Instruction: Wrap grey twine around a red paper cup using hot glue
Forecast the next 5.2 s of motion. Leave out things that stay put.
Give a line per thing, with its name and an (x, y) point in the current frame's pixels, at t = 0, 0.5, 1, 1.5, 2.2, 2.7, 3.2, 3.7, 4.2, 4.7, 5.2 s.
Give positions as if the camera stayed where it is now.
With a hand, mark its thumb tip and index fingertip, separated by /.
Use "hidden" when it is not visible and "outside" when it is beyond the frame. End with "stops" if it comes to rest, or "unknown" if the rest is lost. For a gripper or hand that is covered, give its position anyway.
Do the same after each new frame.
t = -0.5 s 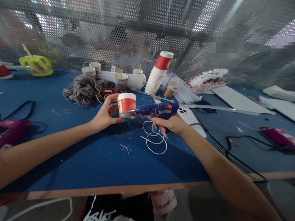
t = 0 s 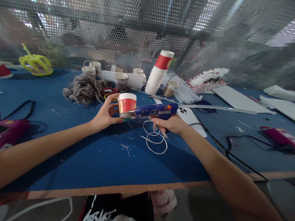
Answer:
red and white paper cup: (127, 105) (127, 105) (127, 105) (127, 104) (125, 104) (125, 103) (126, 111) (127, 118) stops
blue hot glue gun: (158, 110) (158, 110) (159, 110) (160, 109) (158, 109) (154, 108) (149, 110) stops
left hand: (125, 121)/(120, 96) (125, 121)/(120, 97) (125, 121)/(120, 97) (124, 120)/(120, 96) (124, 118)/(118, 95) (124, 118)/(117, 95) (115, 121)/(125, 97) (115, 126)/(131, 104) stops
right hand: (149, 119)/(150, 121) (149, 118)/(157, 126) (150, 118)/(156, 126) (151, 117)/(161, 127) (150, 116)/(159, 123) (148, 115)/(156, 108) (155, 116)/(158, 102) (140, 135)/(142, 128) (141, 134)/(145, 131) (142, 133)/(140, 132) (145, 132)/(143, 132)

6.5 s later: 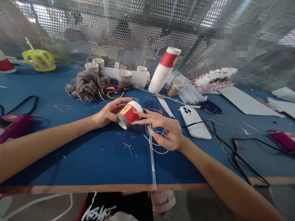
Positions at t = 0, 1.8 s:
red and white paper cup: (130, 114) (129, 105)
bundle of grey twine: (87, 86) (94, 89)
left hand: (116, 121)/(132, 100) (97, 81)/(107, 76)
right hand: (152, 130)/(151, 135) (127, 78)/(131, 80)

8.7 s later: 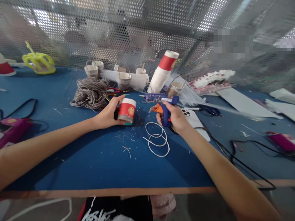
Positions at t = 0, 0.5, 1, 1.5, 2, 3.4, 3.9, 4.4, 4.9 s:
blue hot glue gun: (162, 103) (157, 116) (155, 118) (154, 118) (155, 118) (160, 114) (155, 118) stops
right hand: (162, 99)/(156, 111) (146, 123)/(152, 129) (145, 124)/(151, 129) (145, 124)/(152, 131) (146, 125)/(151, 131) (152, 123)/(162, 114) (170, 120)/(168, 111) (148, 92)/(148, 92) (146, 91)/(144, 91)

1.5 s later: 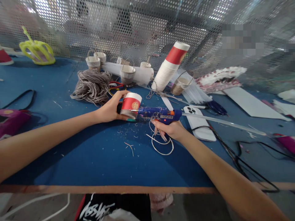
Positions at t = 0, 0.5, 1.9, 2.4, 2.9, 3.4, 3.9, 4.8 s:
blue hot glue gun: (160, 115) (161, 115) (166, 110) (161, 114) stops
strand of grey twine: (151, 92) (151, 92) (151, 92) (151, 92) (152, 92) (151, 91) (150, 89) (196, 52)
right hand: (149, 121)/(156, 128) (150, 122)/(155, 128) (156, 120)/(167, 111) (176, 117)/(174, 108) (153, 88)/(152, 88) (150, 86)/(148, 86) (150, 77)/(152, 78) (242, 25)/(237, 21)

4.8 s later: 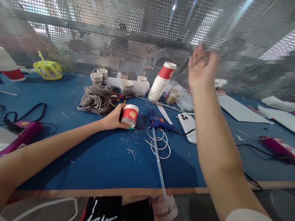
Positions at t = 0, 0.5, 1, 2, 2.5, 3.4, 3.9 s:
strand of grey twine: (181, 72) (190, 92) (207, 79) (150, 104) (140, 104) (142, 119) (142, 120)
left hand: (130, 128)/(128, 107) (130, 129)/(128, 107) (130, 128)/(127, 107) (131, 127)/(132, 106) (124, 104)/(134, 102) (136, 123)/(137, 116) (135, 126)/(137, 107)
right hand: (211, 54)/(207, 53) (197, 71)/(194, 78) (233, 46)/(238, 41) (149, 104)/(150, 101) (143, 104)/(140, 100) (143, 112)/(141, 122) (138, 112)/(142, 126)

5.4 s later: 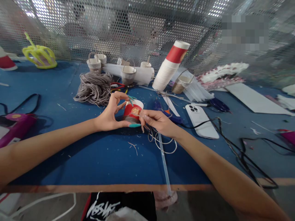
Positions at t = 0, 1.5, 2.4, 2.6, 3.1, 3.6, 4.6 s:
left hand: (131, 125)/(127, 100) (131, 122)/(130, 103) (132, 122)/(134, 106) (132, 122)/(133, 107) (132, 121)/(133, 107) (132, 121)/(134, 108) (132, 120)/(136, 108)
right hand: (142, 116)/(144, 126) (139, 117)/(146, 124) (139, 117)/(146, 127) (140, 117)/(146, 128) (139, 117)/(146, 127) (139, 117)/(147, 127) (139, 120)/(150, 127)

